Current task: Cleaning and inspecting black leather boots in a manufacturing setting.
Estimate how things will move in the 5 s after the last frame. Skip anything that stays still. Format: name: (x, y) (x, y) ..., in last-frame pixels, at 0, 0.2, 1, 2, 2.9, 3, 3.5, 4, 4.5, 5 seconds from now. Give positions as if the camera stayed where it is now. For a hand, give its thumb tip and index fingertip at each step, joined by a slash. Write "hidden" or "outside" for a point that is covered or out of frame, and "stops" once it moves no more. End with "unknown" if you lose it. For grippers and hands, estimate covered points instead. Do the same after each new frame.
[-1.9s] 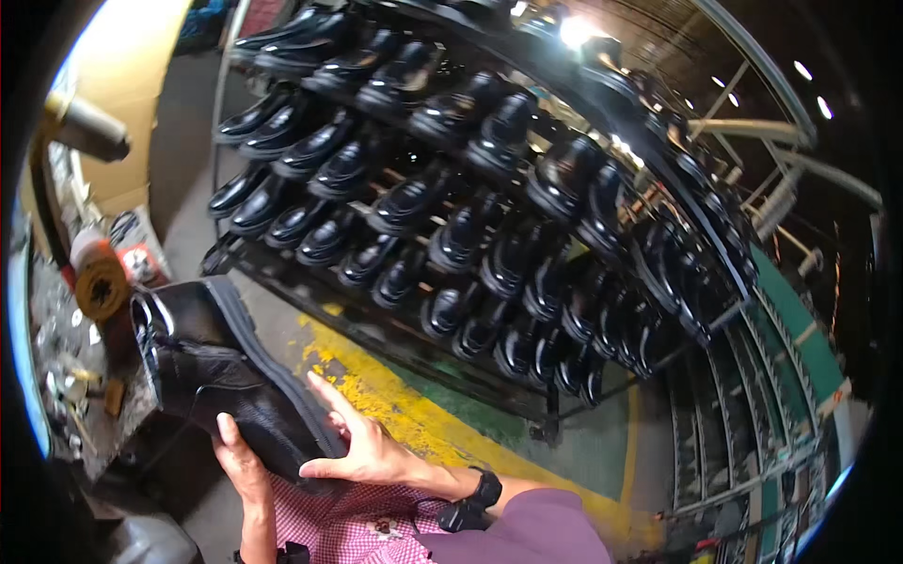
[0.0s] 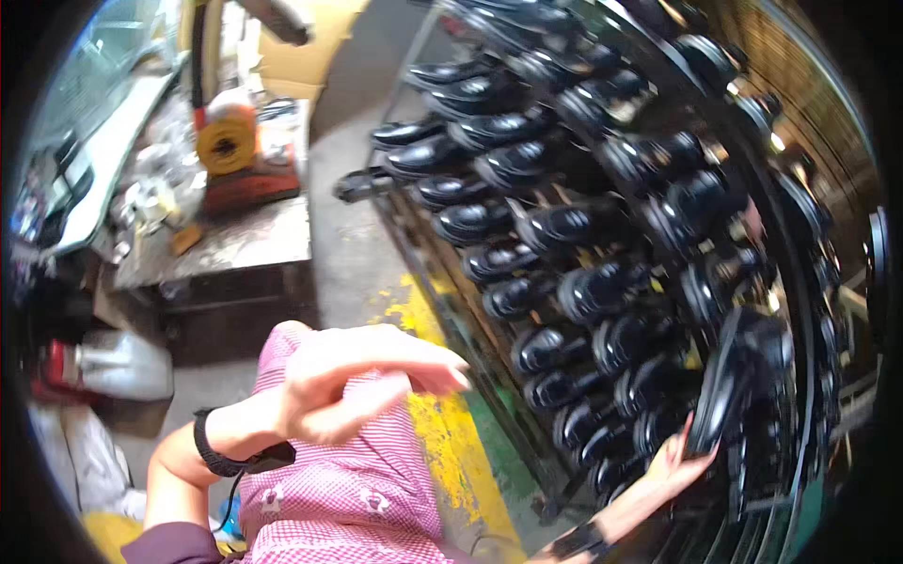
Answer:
black leather ankle boot: (736, 374) (720, 419) (405, 204) (359, 223) (403, 275) (402, 278) (378, 278) (360, 250) (323, 173) (313, 122)
small metal thread snips: hidden hidden hidden (441, 322) (483, 372) (481, 373) (467, 365) (442, 328) (382, 222) (395, 224)
left hand: (414, 391)/(446, 366) (323, 536)/(347, 518) unknown
right hand: (702, 418)/(709, 406) (645, 469)/(654, 432) (432, 284)/(406, 282) (416, 321)/(409, 303) (463, 372)/(444, 363) (464, 373)/(445, 362) (444, 368)/(429, 353) (427, 324)/(401, 325) (371, 215)/(350, 218) (347, 157)/(325, 159)

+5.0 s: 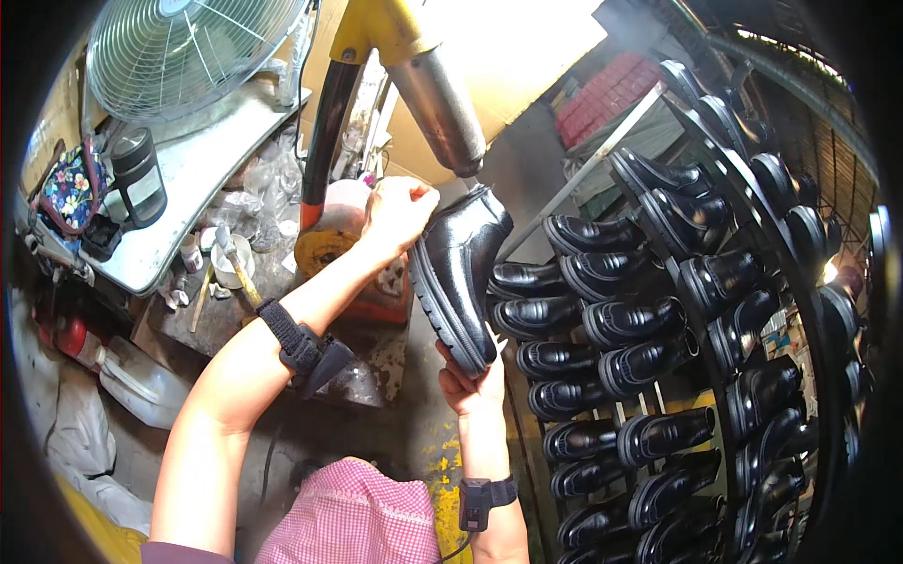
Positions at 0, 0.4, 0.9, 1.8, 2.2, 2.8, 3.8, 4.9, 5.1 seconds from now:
black leather ankle boot: (459, 275) (460, 271) (497, 341) (269, 472) (242, 493) (248, 487) (234, 507) (252, 520) (254, 520)
small metal thread snips: (512, 418) (522, 422) (535, 428) (402, 418) hidden hidden (340, 441) (351, 459) (350, 464)
small hammer with wooden handle: (240, 271) (240, 271) (240, 271) (240, 271) (242, 265) (240, 266) (225, 437) (233, 474) (234, 483)
left hand: (434, 196)/(428, 199) (419, 188)/(407, 189) (350, 321)/(351, 328) (216, 444)/(223, 426) (191, 470)/(204, 467) (207, 461)/(209, 444) (202, 497)/(174, 447) (217, 512)/(186, 455) (219, 512)/(190, 456)
right hand: (485, 332)/(462, 327) (489, 332)/(463, 324) (531, 428)/(510, 420) (368, 420)/(373, 395) (251, 299)/(286, 274) (255, 270)/(265, 276) (305, 440)/(296, 424) (317, 461)/(309, 446) (317, 464)/(308, 451)

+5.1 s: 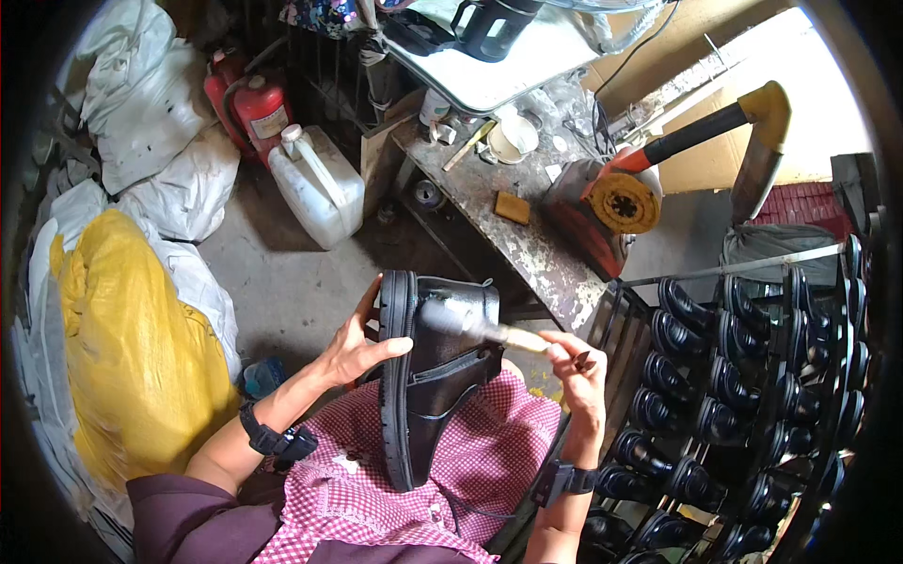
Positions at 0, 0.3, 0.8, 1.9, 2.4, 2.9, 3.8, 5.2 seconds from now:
black leather ankle boot: (430, 369) (431, 372) (431, 366) (401, 334) (493, 325) (611, 455) outside hidden
small metal thread snips: (581, 361) (580, 358) (578, 346) hidden (554, 430) (587, 552) hidden hidden
small hammer with wooden handle: (487, 330) (491, 312) (480, 318) (522, 139) (523, 148) stops
left hand: (406, 348)/(381, 276) (408, 352)/(383, 279) (404, 344)/(382, 276) (370, 304)/(371, 299) (452, 275)/(470, 287) (606, 392)/(611, 389) (535, 476)/(536, 473) (541, 485)/(549, 480)
right hand: (550, 348)/(543, 333) (551, 342)/(546, 326) (546, 336)/(539, 322) (522, 173)/(528, 170) (538, 429)/(529, 410) (580, 551)/(587, 513) outside outside

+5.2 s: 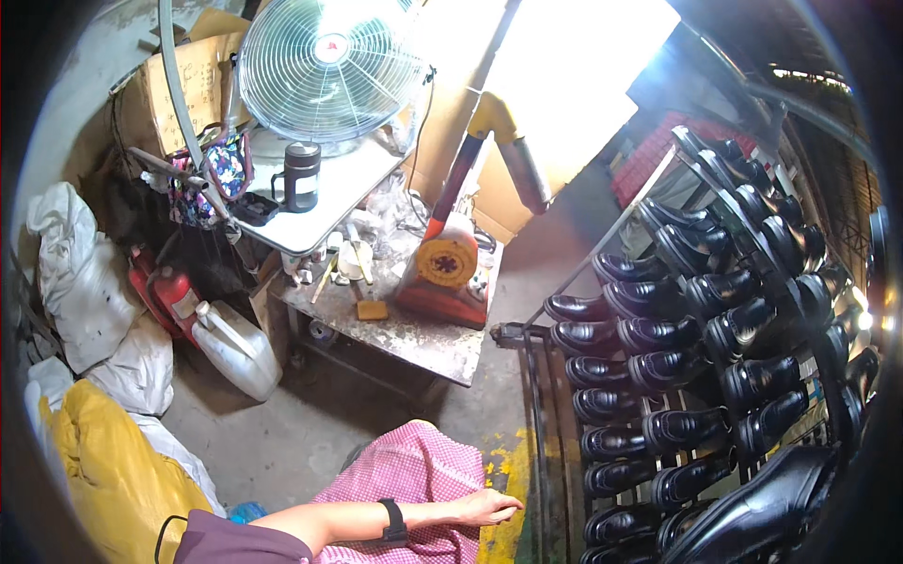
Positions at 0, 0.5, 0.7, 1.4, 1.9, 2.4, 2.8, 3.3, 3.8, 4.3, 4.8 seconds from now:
black leather ankle boot: (755, 510) (674, 456) (582, 428) (519, 420) (509, 430) (489, 421) (470, 445) (470, 471) (469, 474) (478, 481) (480, 484)
small metal thread snips: hidden hidden hidden hidden (532, 509) (532, 482) (531, 457) (563, 448) (556, 460) stops
left hand: (514, 510)/(523, 504) (496, 473)/(506, 473) (500, 436)/(505, 427) (501, 406)/(501, 411) (491, 414)/(485, 405) (490, 448)/(473, 410) (457, 455)/(454, 431) (463, 490)/(466, 449) (473, 484)/(467, 441) (478, 499)/(469, 442) (483, 502)/(470, 444)
right hand: (668, 563)/outside (605, 532)/(587, 519) (574, 526)/(551, 509) (528, 495)/(511, 481) (516, 500)/(514, 484) (482, 501)/(527, 480) (507, 455)/(516, 443) (535, 447)/(529, 467) (551, 454)/(548, 450) (546, 460)/(557, 457) (550, 463)/(557, 466)

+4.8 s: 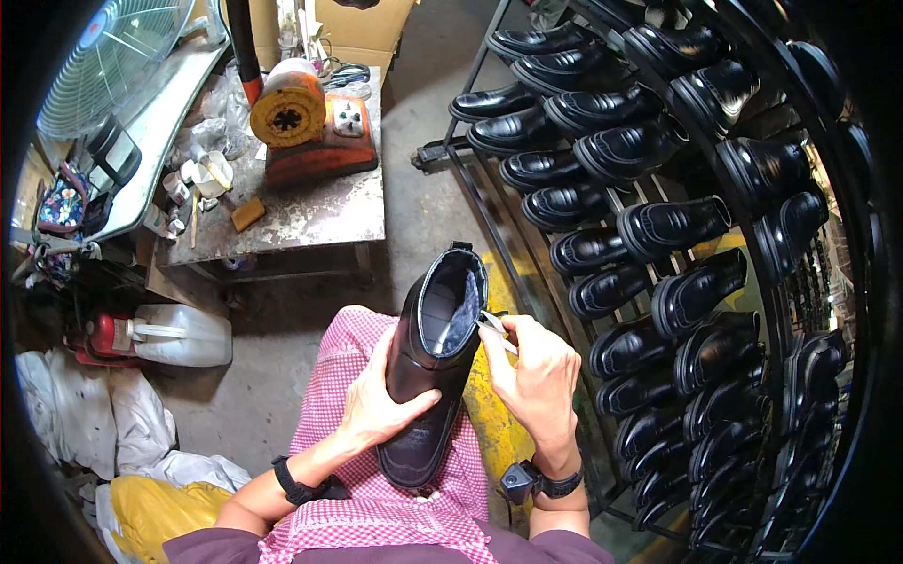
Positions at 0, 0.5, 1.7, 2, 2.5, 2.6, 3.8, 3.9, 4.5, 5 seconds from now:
black leather ankle boot: (432, 367) (435, 368) (623, 307) (776, 357) (806, 308) (809, 312) (809, 312) hidden hidden hidden
black leather ankle boot: (792, 233) (792, 233) (792, 233) (792, 233) (792, 233) (792, 233) (582, 302) (525, 306) (447, 311) (441, 300)
small metal thread snips: (495, 330) (493, 327) (737, 430) (777, 445) (850, 324) (821, 321) (594, 415) (576, 418) (541, 399) (520, 389)
left hand: (435, 397)/(393, 325) (436, 400)/(393, 326) (524, 395)/(528, 298) (477, 364)/(483, 345) (466, 373)/(472, 363) (469, 374)/(476, 364) (467, 324)/(474, 301) (467, 321)/(468, 293) (397, 303)/(396, 332) (405, 301)/(395, 316)
right hand: (493, 331)/(506, 331) (489, 328)/(505, 325) (606, 437)/(623, 385) (782, 416)/(782, 395) (841, 313)/(855, 318) (819, 286)/(818, 286) (582, 433)/(564, 406) (556, 429)/(543, 396) (506, 415)/(509, 371) (487, 405)/(487, 369)

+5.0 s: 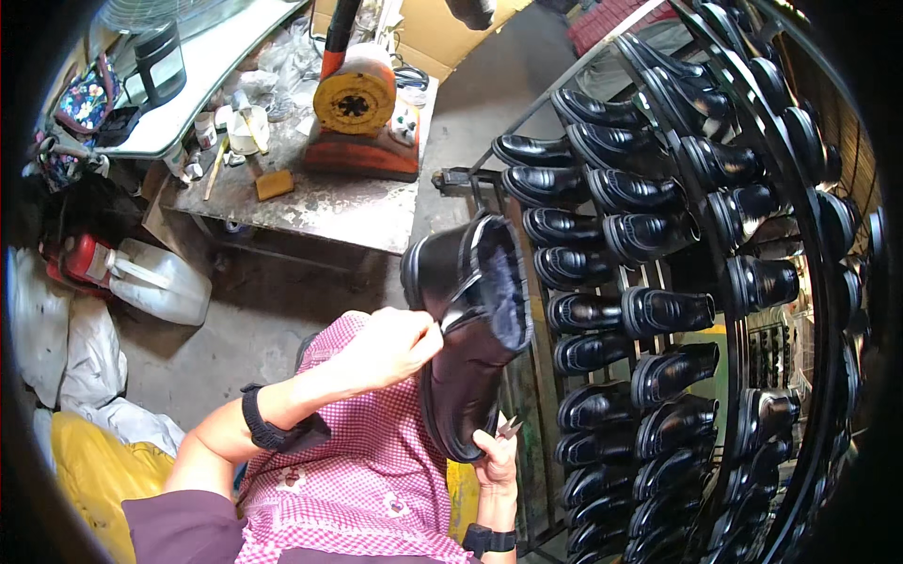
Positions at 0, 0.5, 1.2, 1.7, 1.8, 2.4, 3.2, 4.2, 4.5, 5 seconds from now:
black leather ankle boot: (466, 334) (464, 319) (474, 154) (452, 103) (451, 103) (489, 249) (623, 349) (772, 349) stops
small metal thread snips: (508, 427) (513, 417) (507, 244) hidden hidden hidden hidden (734, 387) hidden hidden
left hand: (442, 329)/(423, 340) (365, 273)/(377, 311) (361, 350)/(355, 359) (354, 347)/(346, 359) (354, 346)/(346, 358) (350, 296)/(364, 299) (497, 305)/(511, 305) (446, 390)/(453, 386) (446, 390)/(453, 387) (434, 387)/(442, 384)
right hand: (476, 436)/(479, 402) (488, 420)/(482, 401) (499, 225)/(482, 229) (482, 169)/(458, 167) (480, 167)/(456, 163) (526, 362)/(504, 334) (581, 471)/(581, 431) (747, 350)/(756, 362) (752, 275)/(747, 300) (757, 289)/(742, 303)

